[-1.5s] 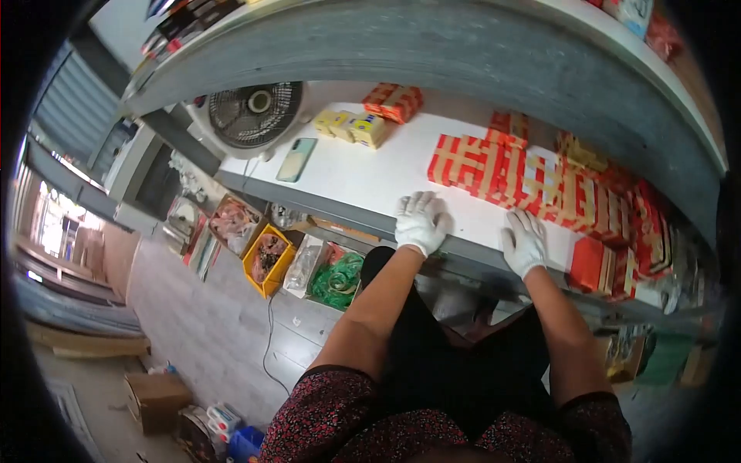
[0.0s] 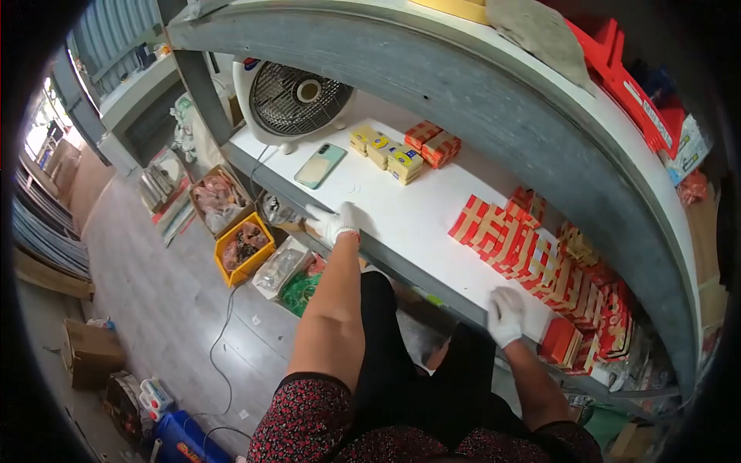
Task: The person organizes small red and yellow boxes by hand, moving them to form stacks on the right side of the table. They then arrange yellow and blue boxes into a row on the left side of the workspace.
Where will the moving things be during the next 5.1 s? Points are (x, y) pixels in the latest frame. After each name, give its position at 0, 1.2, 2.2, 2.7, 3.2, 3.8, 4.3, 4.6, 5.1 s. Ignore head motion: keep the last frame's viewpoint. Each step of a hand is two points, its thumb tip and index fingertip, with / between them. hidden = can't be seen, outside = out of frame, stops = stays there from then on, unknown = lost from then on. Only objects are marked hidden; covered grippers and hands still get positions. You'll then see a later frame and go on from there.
yellow and blue box pack: (405, 164) (400, 179) (412, 206) stops
yellow and blue box pack: (383, 150) (383, 150) (376, 152) (388, 186) (397, 186) (389, 186) (374, 148) (378, 156) (378, 156)
left hand: (346, 202)/(307, 205) (334, 200)/(304, 218) stops
right hand: (490, 305)/(492, 295) (400, 194)/(412, 165) (372, 167)/(390, 141) (388, 199)/(403, 166) (362, 155)/(377, 144) (392, 205)/(393, 157) (370, 174)/(388, 134) (392, 185)/(415, 140) (411, 222)/(428, 179)

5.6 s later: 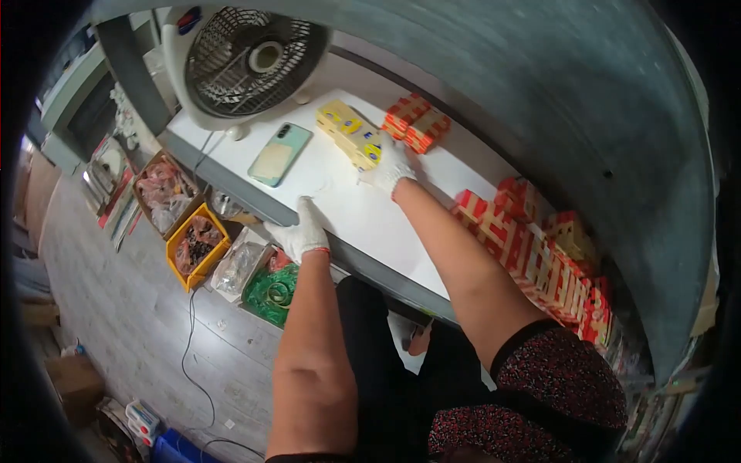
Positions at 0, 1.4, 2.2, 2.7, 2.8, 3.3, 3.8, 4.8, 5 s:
red taped box bundle: (467, 207) (469, 222) (455, 212) (410, 185) (404, 180) (415, 177) (412, 174) (379, 171) (380, 170)
left hand: (305, 199)/(266, 225) (463, 247)/(453, 203) (448, 232)/(435, 194) (420, 198)/(395, 166) (410, 193)/(385, 163) (416, 200)/(365, 171) (417, 196)/(365, 167) (427, 174)/(429, 160) (429, 172)/(431, 157)
right hand: (358, 178)/(383, 131) (458, 312)/(463, 289) stops

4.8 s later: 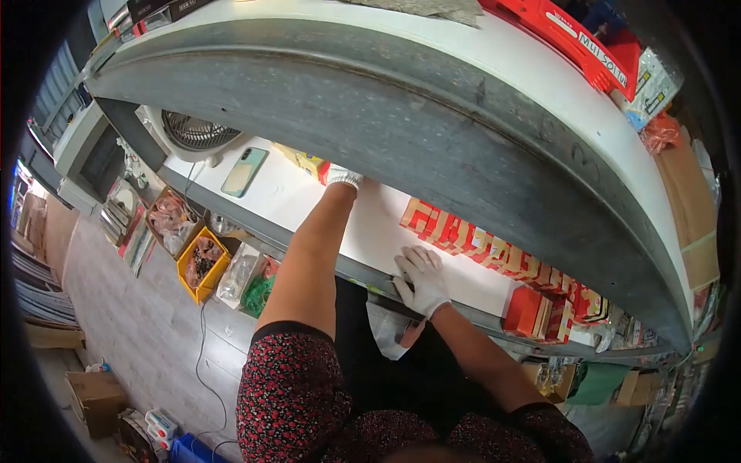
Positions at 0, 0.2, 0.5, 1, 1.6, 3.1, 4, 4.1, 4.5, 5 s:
red taped box: hidden hidden (418, 209) (418, 209) (411, 207) (337, 160) stops
red taped box: hidden hidden hidden hidden hidden (380, 206) (334, 186) (336, 186) (342, 184) (330, 190)
left hand: (370, 167)/(372, 155) (370, 165)/(371, 151) (379, 198)/(376, 177) (327, 224)/(314, 209) (324, 221)/(307, 206) stops
right hand: (398, 279)/(400, 258) (399, 280)/(401, 259) (399, 280)/(402, 261) (391, 271)/(397, 241) (406, 229)/(410, 171) (408, 221)/(405, 164) (347, 210)/(370, 158) (350, 211)/(374, 166) (359, 203)/(372, 175) (413, 236)/(410, 187)

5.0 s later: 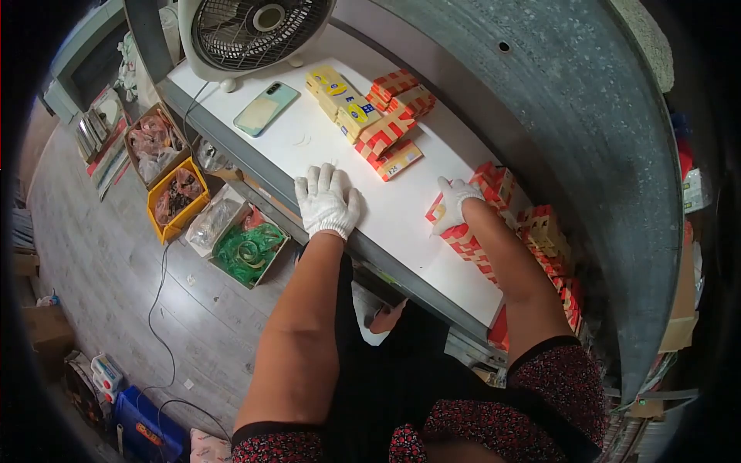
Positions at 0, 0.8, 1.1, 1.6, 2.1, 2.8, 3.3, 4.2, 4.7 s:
red taped box: (440, 210) (398, 152) (407, 151) (408, 154) (408, 165) stops
red taped box: (460, 235) (460, 235) (460, 235) (460, 235) (462, 220) (403, 147) (398, 154) (405, 150) (405, 150)
red taped box: hidden hidden hidden hidden hidden hidden (470, 205) (456, 221) (425, 183)
right hand: (438, 233)/(445, 181) (385, 174)/(415, 129) (386, 171)/(426, 142) (391, 188)/(414, 154) (460, 247)/(472, 189) (387, 160)/(415, 115) (409, 133)/(423, 120) (450, 241)/(455, 186) (408, 211)/(440, 166)

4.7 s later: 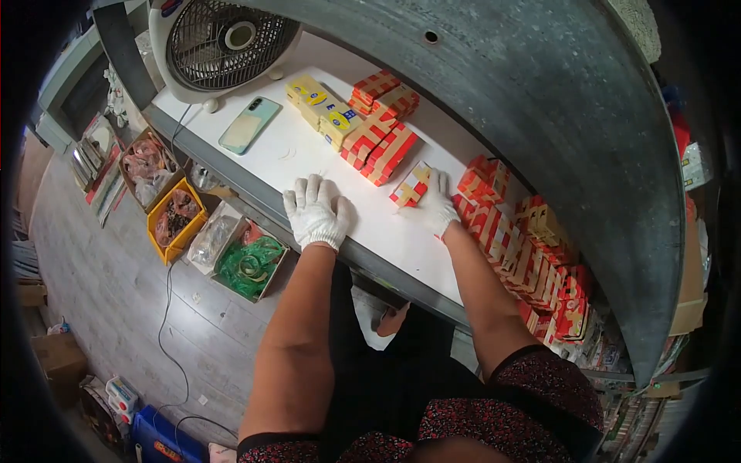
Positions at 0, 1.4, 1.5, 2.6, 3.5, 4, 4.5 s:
red taped box: (467, 212) (433, 214) (432, 207) (408, 171) stops
red taped box: (476, 177) (476, 177) (476, 177) (476, 177) (468, 170) (432, 135) (424, 135)
right hand: (400, 214)/(429, 165) (432, 241)/(433, 191) (428, 233)/(433, 185) (404, 206)/(425, 166) (479, 179)/(475, 145) (432, 139)/(432, 111) (449, 153)/(451, 135)

